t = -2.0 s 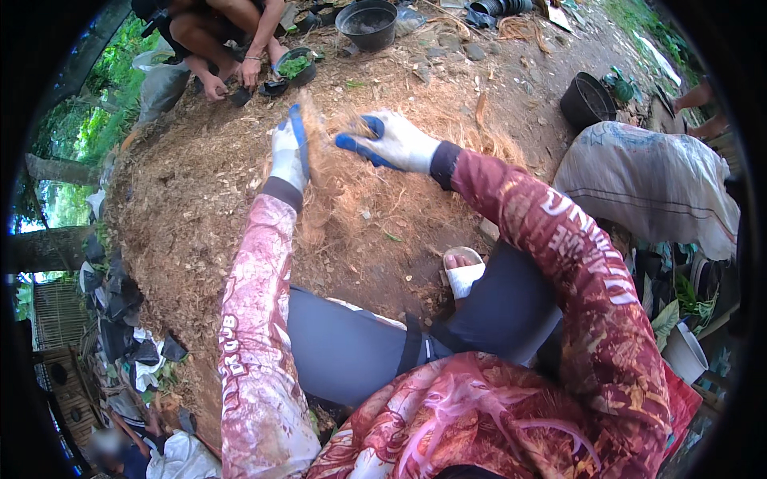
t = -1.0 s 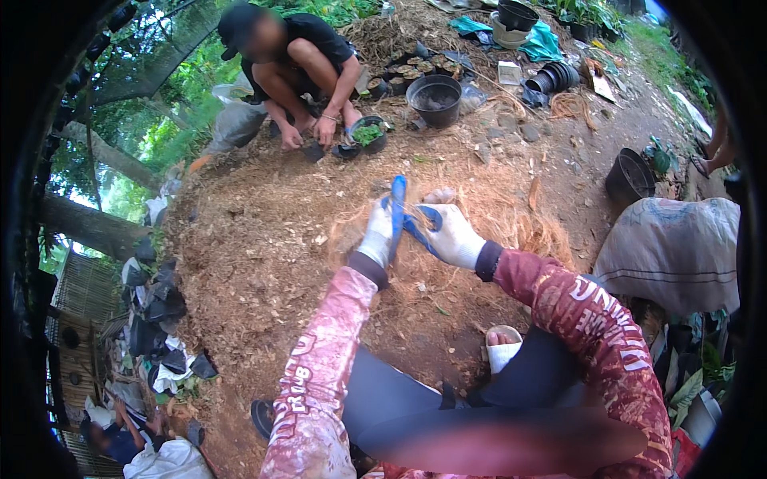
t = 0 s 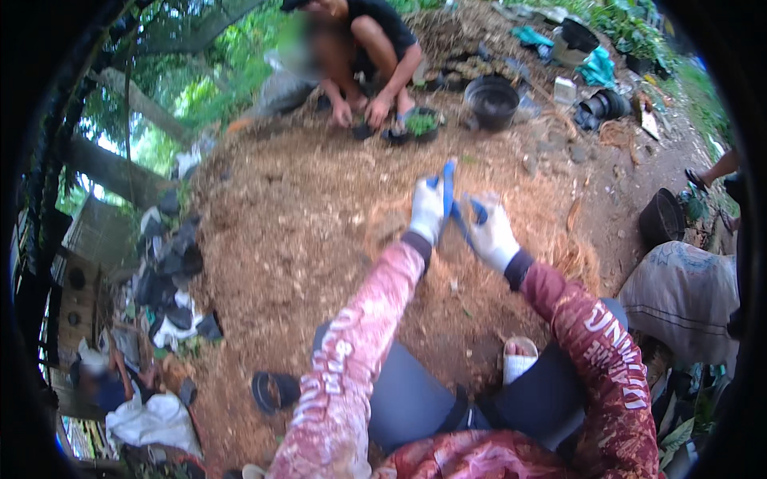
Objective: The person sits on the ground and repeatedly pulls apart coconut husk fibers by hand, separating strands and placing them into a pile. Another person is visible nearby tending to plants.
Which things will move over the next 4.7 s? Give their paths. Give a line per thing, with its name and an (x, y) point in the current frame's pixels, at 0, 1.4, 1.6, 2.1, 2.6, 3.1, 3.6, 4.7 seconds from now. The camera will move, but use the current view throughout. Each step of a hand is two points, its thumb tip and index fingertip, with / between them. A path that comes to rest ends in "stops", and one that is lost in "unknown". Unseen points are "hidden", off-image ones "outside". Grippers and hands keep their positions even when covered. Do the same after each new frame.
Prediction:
coconut husk fiber bundle: (459, 204) (434, 198) (440, 203) (451, 195) (481, 205) (461, 214) (406, 222) (447, 238)
left hand: (450, 165)/(451, 186) (409, 159)/(421, 171) (417, 161)/(425, 172) (432, 161)/(447, 175) (464, 174)/(465, 193) (446, 183)/(442, 199) (400, 194)/(405, 205) (446, 191)/(442, 219)
right hand: (459, 210)/(461, 203) (448, 252)/(453, 233) (444, 257)/(454, 234) (452, 230)/(463, 213) (475, 225)/(481, 221) (500, 222)/(491, 224) (589, 187)/(585, 190) (449, 230)/(458, 240)

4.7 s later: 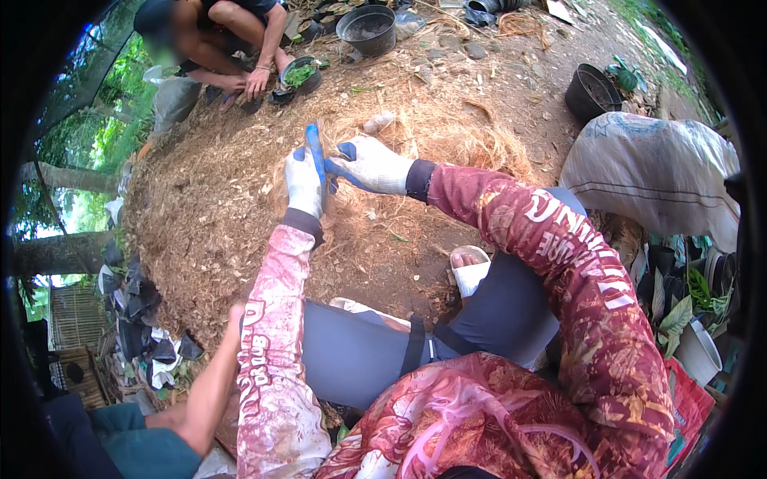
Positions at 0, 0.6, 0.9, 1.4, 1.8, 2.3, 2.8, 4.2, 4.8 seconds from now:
coconut husk fiber bundle: (332, 174) (246, 159) (306, 153) (282, 157) (310, 158) (266, 179) (279, 162) (327, 126) (325, 155)
left hand: (314, 129)/(325, 157) (223, 144)/(245, 135) (280, 123)/(304, 120) (258, 121)/(278, 134) (284, 116)/(316, 122) (249, 138)/(264, 140) (253, 133)/(263, 132) (335, 140)/(343, 150) (324, 167)/(329, 172)
right hand: (326, 166)/(345, 171) (440, 144)/(455, 124) (334, 122)/(360, 118) (307, 166)/(323, 164) (306, 172)/(332, 160) (333, 166)/(345, 174) (437, 154)/(439, 138) (333, 154)/(356, 166) (357, 168)/(381, 170)

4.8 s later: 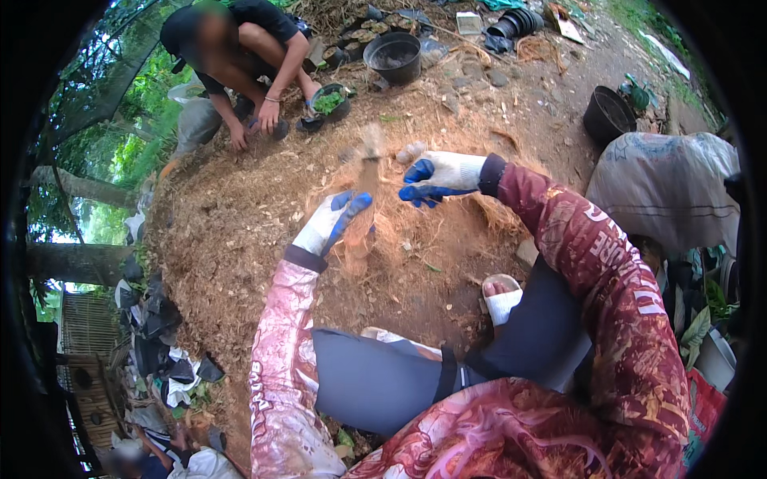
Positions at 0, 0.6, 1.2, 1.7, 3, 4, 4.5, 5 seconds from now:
coconut husk fiber bundle: (367, 186) (365, 177) (358, 178) (348, 179) (368, 196) (355, 176) (326, 201) (364, 194)
left hand: (367, 198)/(369, 203) (340, 159)/(348, 156) (326, 150)/(352, 155) (328, 149)/(335, 173) (345, 149)/(360, 160) (318, 146)/(343, 152) (289, 159)/(309, 168) (335, 152)/(349, 157)
right hand: (401, 200)/(423, 202) (372, 183)/(390, 191) (364, 195)/(380, 203) (363, 196)/(380, 202) (364, 200)/(371, 192) (367, 189)/(382, 176) (364, 220)/(376, 216) (360, 173)/(373, 175)

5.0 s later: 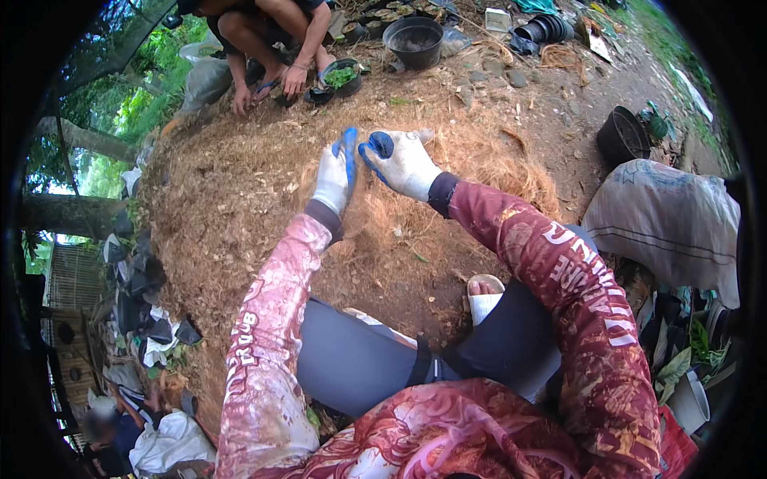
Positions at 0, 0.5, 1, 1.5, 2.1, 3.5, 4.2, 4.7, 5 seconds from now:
coconut husk fiber bundle: (361, 174) (355, 163) (339, 174) (343, 160) (340, 175) (283, 174) (323, 181) (288, 185) (311, 175)
left hand: (338, 127)/(352, 134) (342, 125)/(358, 132) (311, 125)/(327, 135) (329, 124)/(346, 136) (319, 125)/(332, 143) (259, 143)/(275, 144) (308, 140)/(318, 139) (252, 140)/(262, 144) (282, 139)/(297, 130)
right hand: (359, 152)/(372, 156) (352, 171)/(365, 174) (359, 177)/(372, 178) (347, 176)/(355, 173) (359, 177)/(373, 183) (373, 193)/(383, 191) (316, 198)/(323, 199) (348, 206)/(357, 202) (343, 186)/(352, 191)

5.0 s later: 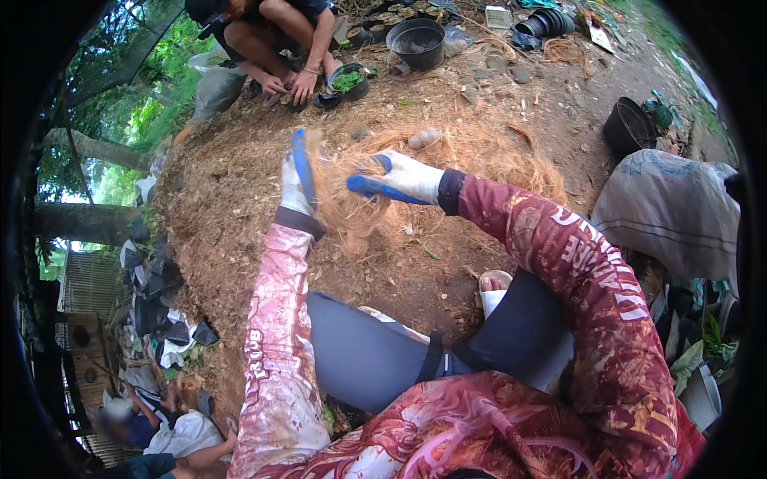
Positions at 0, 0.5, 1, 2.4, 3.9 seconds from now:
coconut husk fiber bundle: (321, 177) (346, 160) (342, 161) (337, 159) (327, 168)
left hand: (293, 144)/(307, 135) (340, 148)/(344, 145) (326, 125)/(341, 135) (314, 129)/(327, 127) (306, 135)/(315, 143)
right hand: (351, 185)/(361, 191) (348, 163)/(354, 164) (352, 149)/(357, 154) (358, 171)/(360, 167) (357, 172)/(361, 171)

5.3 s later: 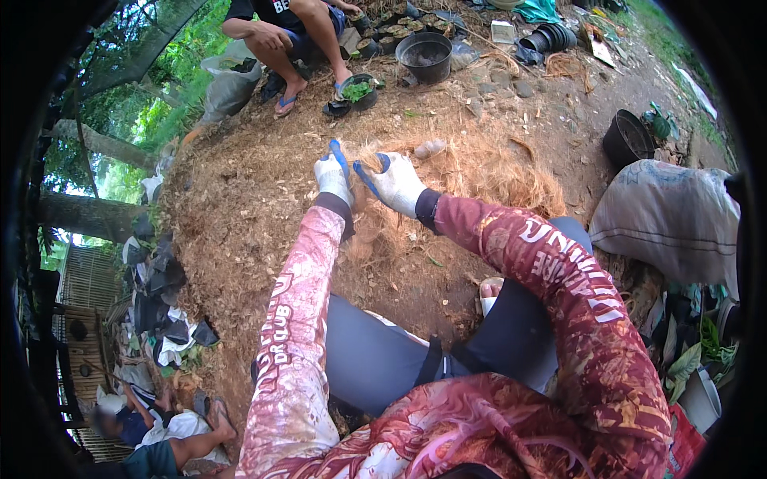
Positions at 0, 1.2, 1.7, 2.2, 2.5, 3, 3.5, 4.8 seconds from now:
coconut husk fiber bundle: (357, 174) (326, 168) (291, 179) (354, 164) (345, 162) (324, 165) (358, 161) (367, 149)
loose tuft of coconut fibers: hidden (406, 127) (433, 109) (394, 130) (392, 126) (426, 108) (407, 116) (396, 131)
left hand: (331, 141)/(339, 154) (335, 147)/(337, 141) (294, 151)/(297, 153) (369, 152)/(373, 153) (359, 152)/(360, 147) (339, 151)/(333, 149) (371, 150)/(370, 148) (375, 154)/(372, 140)
right hand: (355, 166)/(364, 169) (385, 132)/(392, 142) (416, 108)/(419, 119) (384, 143)/(383, 145) (382, 145)/(395, 143) (411, 118)/(416, 117) (396, 129)/(395, 124) (381, 148)/(384, 140)

